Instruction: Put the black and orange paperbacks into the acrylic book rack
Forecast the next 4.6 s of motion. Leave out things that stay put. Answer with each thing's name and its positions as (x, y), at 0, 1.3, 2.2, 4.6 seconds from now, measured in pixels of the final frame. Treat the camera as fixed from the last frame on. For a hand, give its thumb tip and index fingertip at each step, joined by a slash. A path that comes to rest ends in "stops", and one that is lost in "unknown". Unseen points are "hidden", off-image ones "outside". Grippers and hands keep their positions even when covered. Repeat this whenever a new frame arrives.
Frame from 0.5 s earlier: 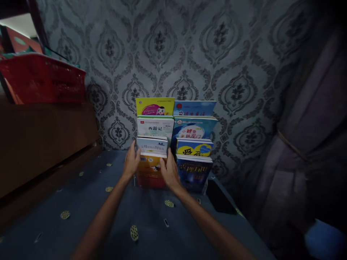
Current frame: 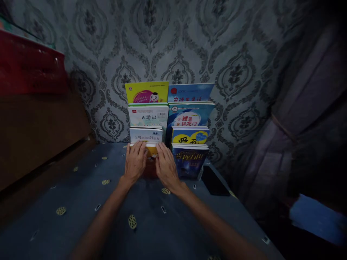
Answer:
left hand: (145, 150)/(147, 143) (145, 135)/(146, 126) (140, 115)/(138, 103) (135, 143)/(130, 137)
right hand: (158, 158)/(155, 143) (161, 144)/(157, 131) (159, 137)/(154, 126) (161, 172)/(161, 155)

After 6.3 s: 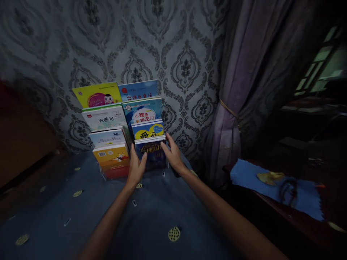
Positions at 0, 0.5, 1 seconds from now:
left hand: (145, 151)/(134, 141) (136, 135)/(126, 127) (131, 128)/(123, 117)
right hand: (161, 142)/(164, 131) (167, 130)/(166, 126) (166, 122)/(166, 115)

